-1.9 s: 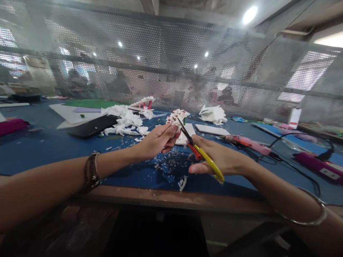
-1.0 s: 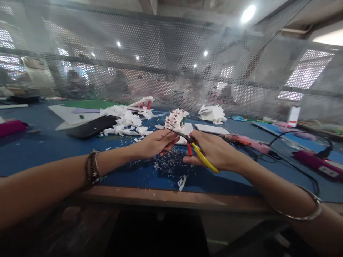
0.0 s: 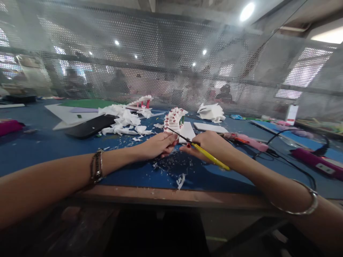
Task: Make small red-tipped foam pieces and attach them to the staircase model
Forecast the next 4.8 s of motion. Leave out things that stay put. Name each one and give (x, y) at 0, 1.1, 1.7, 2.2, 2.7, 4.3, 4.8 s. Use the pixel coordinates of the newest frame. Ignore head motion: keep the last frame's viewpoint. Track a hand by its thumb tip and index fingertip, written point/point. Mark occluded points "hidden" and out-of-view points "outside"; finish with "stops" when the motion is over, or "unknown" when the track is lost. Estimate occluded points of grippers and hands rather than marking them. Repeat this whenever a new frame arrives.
scissors with red and yellow handles: (198, 147) (192, 145) (154, 110) (156, 119) (153, 127) stops
left hand: (178, 135)/(174, 146) (137, 116)/(144, 115) (131, 119)/(130, 123) (130, 125)/(137, 116) (135, 127)/(137, 128) (152, 132)/(148, 136) (152, 132)/(147, 136)
right hand: (179, 149)/(194, 152) (181, 146)/(195, 153) (153, 110)/(161, 111) (151, 117)/(155, 115) (146, 119)/(151, 118) unknown

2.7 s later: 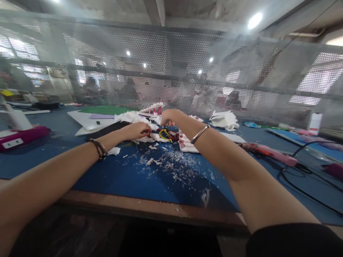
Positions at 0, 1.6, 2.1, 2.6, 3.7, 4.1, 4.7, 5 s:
small white foam piece: hidden hidden hidden hidden (191, 155) (190, 161) (192, 164) (199, 164)
left hand: (149, 134)/(150, 135) (168, 140)/(163, 144) (168, 140)/(162, 144) (171, 143)/(166, 145) (192, 156)/(195, 157) (193, 165)/(192, 163) (195, 167)/(192, 169) (200, 162)/(196, 170)

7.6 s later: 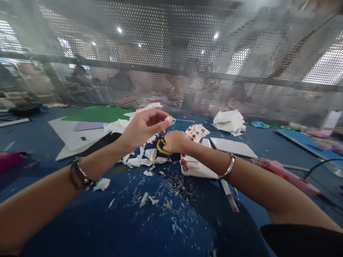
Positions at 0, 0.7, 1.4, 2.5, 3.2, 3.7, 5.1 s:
scissors with red and yellow handles: (162, 146) (203, 142) (199, 150) (197, 151) (175, 164) hidden (154, 155)
small white foam piece: (170, 119) (173, 122) (175, 125) (177, 134) (181, 141) (184, 146) (190, 193)
white marker with red tip: (228, 193) (228, 193) (228, 193) (228, 193) (228, 193) (228, 193) (284, 175)
left hand: (170, 123)/(171, 120) (175, 124)/(176, 128) (177, 128)/(179, 127) (180, 136)/(180, 138) (182, 146)/(181, 140) (183, 149)/(182, 146) (188, 197)/(192, 195)
right hand: (163, 147)/(166, 143) (193, 149)/(198, 157) (186, 162)/(200, 156) (188, 155)/(203, 161) (172, 151)/(177, 154) unknown

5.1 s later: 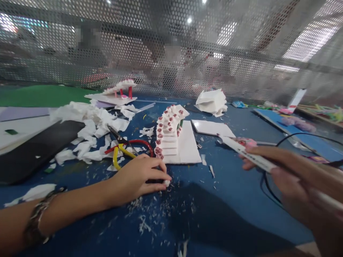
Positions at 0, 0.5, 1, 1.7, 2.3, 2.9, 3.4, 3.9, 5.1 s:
small white foam piece: (167, 183) (167, 185) (169, 191) (166, 182) stops
white marker with red tip: (268, 166) (218, 171) (225, 173) (221, 174) (212, 175) (214, 179) (214, 179) (214, 180) (213, 182)
left hand: (164, 187)/(170, 184) (165, 187)/(169, 185) (169, 196)/(174, 190) (167, 186)/(167, 185) stops
right hand: (266, 163)/(245, 155) (199, 169)/(195, 172) (203, 169)/(201, 176) (196, 173)/(193, 179) (188, 174)/(184, 182) (188, 179)/(183, 186) (189, 177)/(183, 186) (189, 179)/(183, 187) (188, 182)/(182, 189)

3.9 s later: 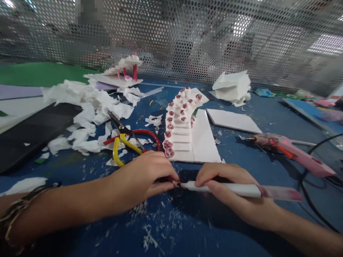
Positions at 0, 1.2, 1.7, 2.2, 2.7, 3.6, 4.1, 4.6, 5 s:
left hand: (176, 185)/(178, 185) (176, 185)/(177, 185) (173, 182)/(174, 184) (173, 184)/(173, 187) (173, 184)/(171, 186) stops

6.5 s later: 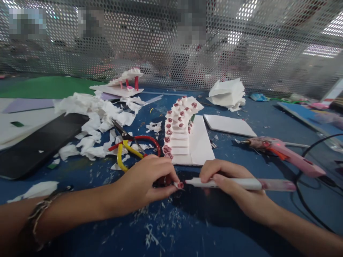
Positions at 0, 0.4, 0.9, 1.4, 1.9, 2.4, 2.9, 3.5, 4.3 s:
small white foam piece: (180, 185) (179, 183) (180, 184) (178, 183) (177, 182) (177, 182) (177, 180) (177, 180) (175, 196)
white marker with red tip: (241, 183) (246, 194) (254, 200) (247, 204) (245, 201) (246, 201) (266, 191) (213, 134) (213, 134)
left hand: (176, 185)/(175, 187) (177, 182)/(177, 186) (177, 183)/(176, 187) (177, 183)/(176, 185) (176, 183)/(175, 186) (175, 181)/(174, 184) (173, 179)/(172, 183) (175, 182)/(172, 182) (173, 210)/(181, 196)
right hand: (209, 176)/(204, 188) (211, 186)/(202, 194) (214, 190)/(203, 196) (210, 193)/(200, 199) (206, 193)/(197, 197) (206, 191)/(195, 195) (217, 173)/(208, 178) (223, 117)/(210, 114) (188, 112)/(180, 107)

